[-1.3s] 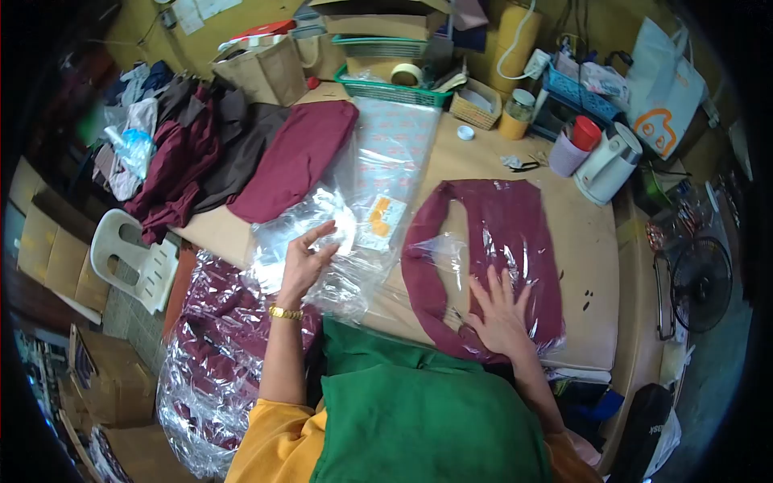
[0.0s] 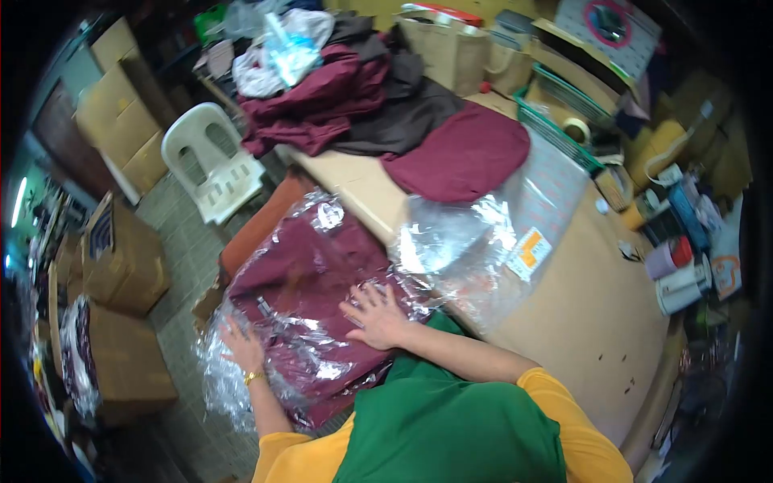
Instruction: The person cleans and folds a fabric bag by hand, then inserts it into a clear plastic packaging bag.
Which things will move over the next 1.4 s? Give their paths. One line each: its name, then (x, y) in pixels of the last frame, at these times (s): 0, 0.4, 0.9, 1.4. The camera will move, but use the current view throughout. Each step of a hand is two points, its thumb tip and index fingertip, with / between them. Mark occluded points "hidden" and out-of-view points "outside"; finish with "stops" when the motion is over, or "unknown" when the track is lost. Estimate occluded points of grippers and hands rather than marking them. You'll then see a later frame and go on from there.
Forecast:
maroon fabric bag in clear plastic packaging: (310, 308) (379, 293) stops
maroon and dark gray fabric bag: (435, 138) (435, 138) (444, 135) (531, 277)
small black thread snips: (632, 255) (632, 255) (622, 267) (631, 317)
left hand: (250, 327)/(228, 317) (208, 290)/(189, 277) (457, 188)/(451, 171) (580, 362)/(594, 327)
right hand: (351, 339)/(346, 307) (593, 258)/(594, 244) (623, 275)/(625, 271) (625, 306)/(627, 295)

